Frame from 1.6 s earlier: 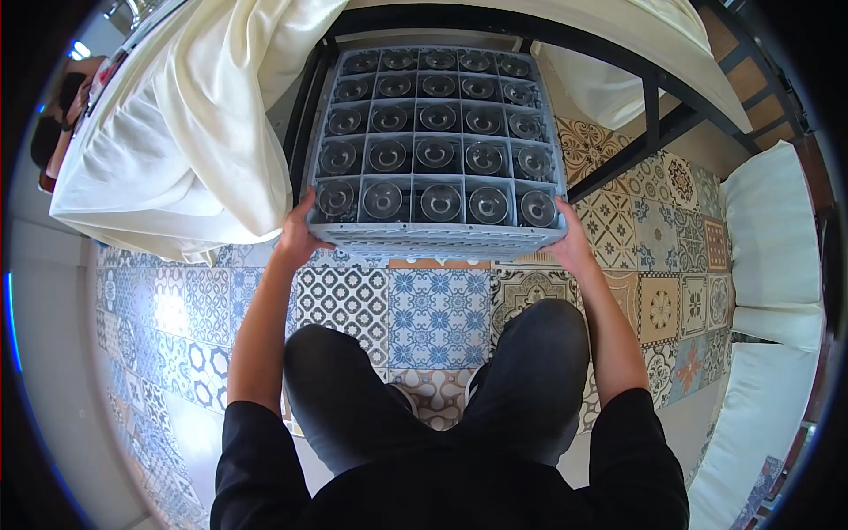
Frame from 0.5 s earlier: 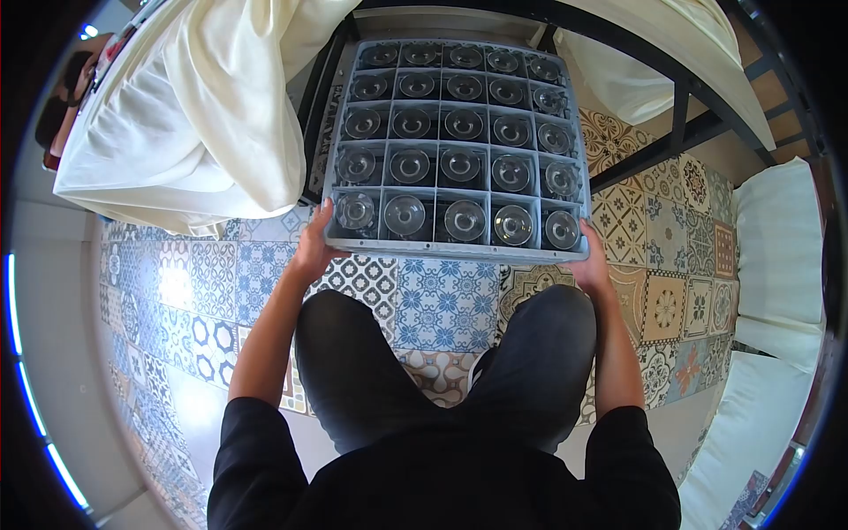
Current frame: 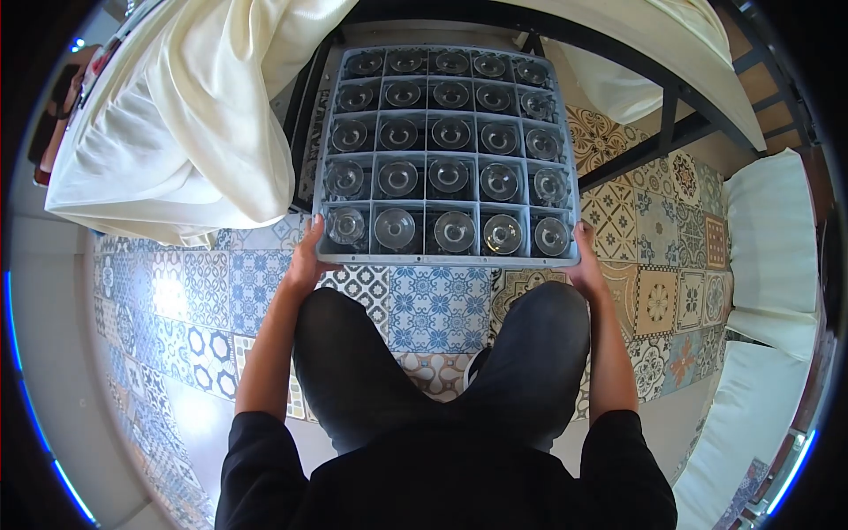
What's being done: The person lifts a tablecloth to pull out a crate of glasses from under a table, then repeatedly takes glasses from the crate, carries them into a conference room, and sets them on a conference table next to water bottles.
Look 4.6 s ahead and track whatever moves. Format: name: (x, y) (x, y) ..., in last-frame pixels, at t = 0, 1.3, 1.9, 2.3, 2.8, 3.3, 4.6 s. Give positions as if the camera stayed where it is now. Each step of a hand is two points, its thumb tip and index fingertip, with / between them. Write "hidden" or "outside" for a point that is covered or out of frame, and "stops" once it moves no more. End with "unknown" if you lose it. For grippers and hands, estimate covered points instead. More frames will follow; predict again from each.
clear stemmed glass: (502, 235) (503, 228) (505, 251) (455, 264) (466, 271) (471, 276) (394, 434)
clear stemmed glass: (551, 236) (551, 236) (551, 236) (551, 236) (546, 234) (556, 225) (573, 462)
left hand: (318, 221)/(324, 219) (460, 282)/(462, 266) (517, 307)/(501, 243) (498, 291)/(466, 231) (508, 307)/(479, 238) (512, 315)/(488, 248) (456, 479)/(432, 430)
right hand: (582, 225)/(568, 221) (493, 244)/(515, 207) (579, 244)/(551, 250) (546, 244)/(544, 243) (541, 252)/(557, 224) (562, 236)/(578, 213) (517, 469)/(519, 454)

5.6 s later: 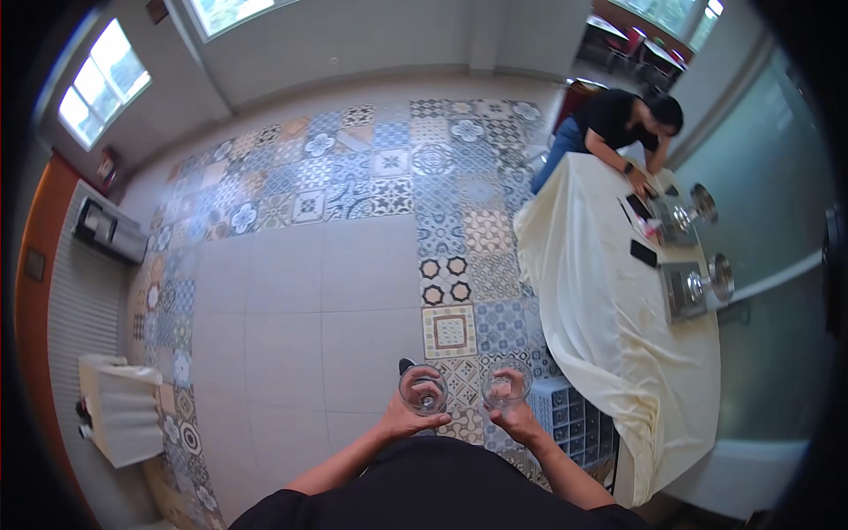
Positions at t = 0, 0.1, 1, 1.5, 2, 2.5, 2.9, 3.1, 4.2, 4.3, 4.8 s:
clear stemmed glass: (424, 391) (375, 359) (191, 157) (154, 149) (136, 140) (119, 147) (111, 141) (112, 138) (93, 153) (92, 155) (82, 171)
clear stemmed glass: (506, 386) (453, 347) (212, 127) (162, 126) (148, 119) (126, 124) (119, 124) (120, 126) (97, 142) (96, 145) (84, 160)
left hand: (450, 419)/(437, 377) (403, 386)/(387, 345) (205, 145)/(197, 152) (160, 141)/(157, 146) (141, 132)/(139, 138) (124, 139)/(122, 145) (114, 136)/(113, 140) (115, 133)/(114, 137) (96, 148)/(95, 152) (94, 150)/(94, 154) (83, 166)/(83, 171)
right hand: (487, 417)/(497, 378) (438, 383)/(450, 342) (216, 141)/(221, 132) (164, 135)/(169, 126) (148, 125)/(153, 124) (128, 128)/(130, 128) (119, 128)/(123, 127) (121, 129)/(123, 127) (98, 144)/(99, 144) (97, 147)/(98, 147) (86, 161)/(85, 163)

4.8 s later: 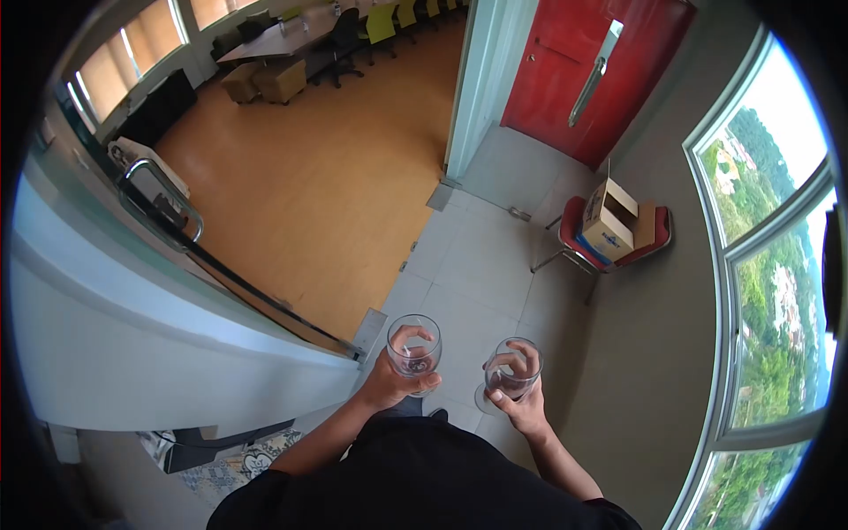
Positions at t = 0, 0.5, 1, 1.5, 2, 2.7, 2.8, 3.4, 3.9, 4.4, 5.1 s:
clear stemmed glass: (413, 347) (370, 145) (369, 68) (335, 49) (329, 24) (329, 13) (329, 12) (336, 1) (332, 2) (321, 10) (312, 19)
clear stemmed glass: (510, 371) (466, 134) (418, 62) (375, 35) (363, 21) (349, 4) (349, 4) outside outside outside outside
left hand: (439, 378)/(427, 340) (391, 145)/(377, 137) (384, 65)/(373, 63) (347, 43)/(338, 46) (337, 21)/(331, 21) (336, 9)/(330, 11) (335, 9)/(329, 11) outside outside/(330, 1) (326, 7)/(319, 9) (317, 16)/(310, 18)
right hand: (488, 395)/(509, 345) (455, 142)/(464, 128) (413, 64)/(416, 63) (371, 36)/(374, 35) (359, 21)/(364, 21) (346, 6)/(347, 4) (346, 5)/(347, 4) outside outside outside outside

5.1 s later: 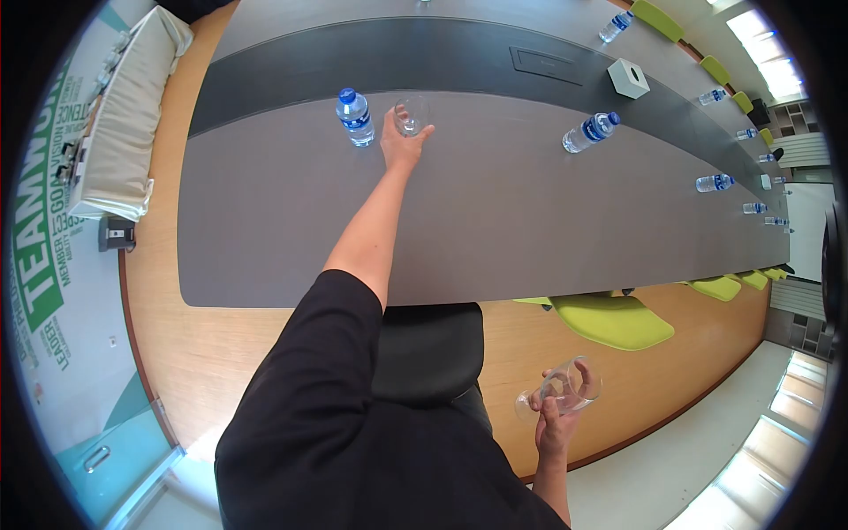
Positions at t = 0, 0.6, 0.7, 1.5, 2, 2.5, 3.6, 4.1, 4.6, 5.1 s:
clear stemmed glass: (564, 388) (566, 385) (567, 385) (563, 390) (610, 264) (623, 171) (609, 143) stops
left hand: (433, 128)/(403, 109) (430, 122)/(397, 108) (429, 122)/(395, 109) (434, 158)/(403, 145) (474, 309)/(474, 298) (517, 301)/(511, 290) (532, 284)/(524, 276) (530, 287)/(526, 279) (569, 334)/(569, 302) (340, 477)/(335, 468)
right hand: (544, 401)/(579, 364) (548, 396)/(580, 361) (547, 396)/(580, 361) (540, 403)/(577, 366) (595, 264)/(629, 246) (615, 165)/(637, 165) (601, 148)/(624, 140) (592, 223)/(602, 209) (517, 328)/(480, 318) (355, 492)/(337, 485)

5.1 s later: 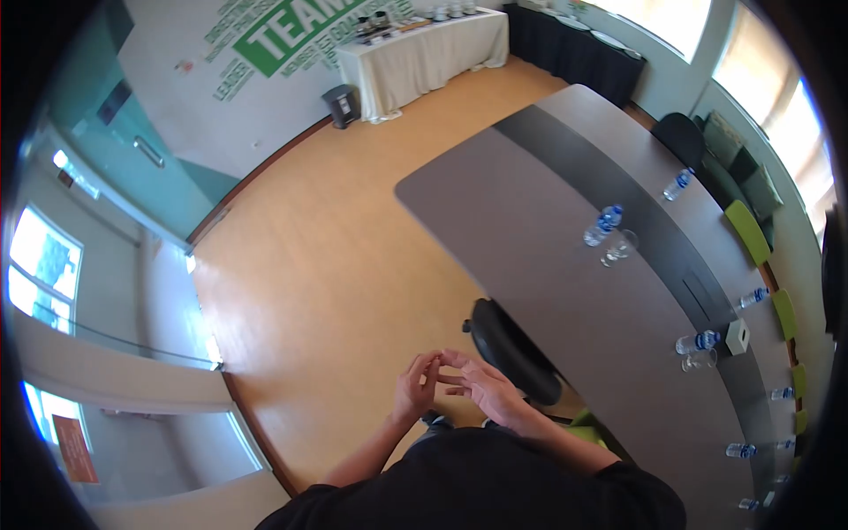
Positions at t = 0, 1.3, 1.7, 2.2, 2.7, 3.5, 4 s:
left hand: (436, 363)/(440, 354) (268, 412)/(271, 416) (258, 396)/(264, 400) (165, 332)/(168, 335) (166, 329)/(170, 335) (119, 323)/(122, 323) (116, 316)/(118, 315)
right hand: (471, 367)/(449, 357) (218, 241)/(211, 243) (186, 249)/(183, 254) (241, 248)/(245, 251) (186, 229)/(188, 232) (148, 252)/(152, 253) (133, 252)/(136, 253)

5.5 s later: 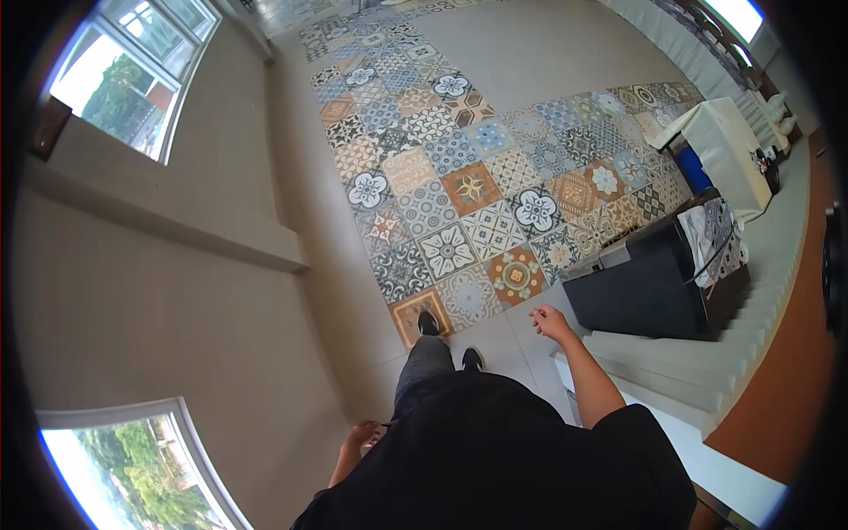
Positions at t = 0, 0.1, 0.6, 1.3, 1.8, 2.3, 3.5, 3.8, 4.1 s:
left hand: (379, 424)/(381, 422) (368, 408)/(370, 405) (356, 174)/(359, 177) (401, 109)/(401, 113) (425, 48)/(423, 52) (473, 3)/(472, 6) outside outside outside
right hand: (535, 314)/(532, 317) (525, 281)/(522, 285) (529, 251)/(526, 257) (540, 84)/(539, 89) (532, 53)/(533, 57) (552, 59)/(553, 64) (571, 1)/(571, 4) outside outside

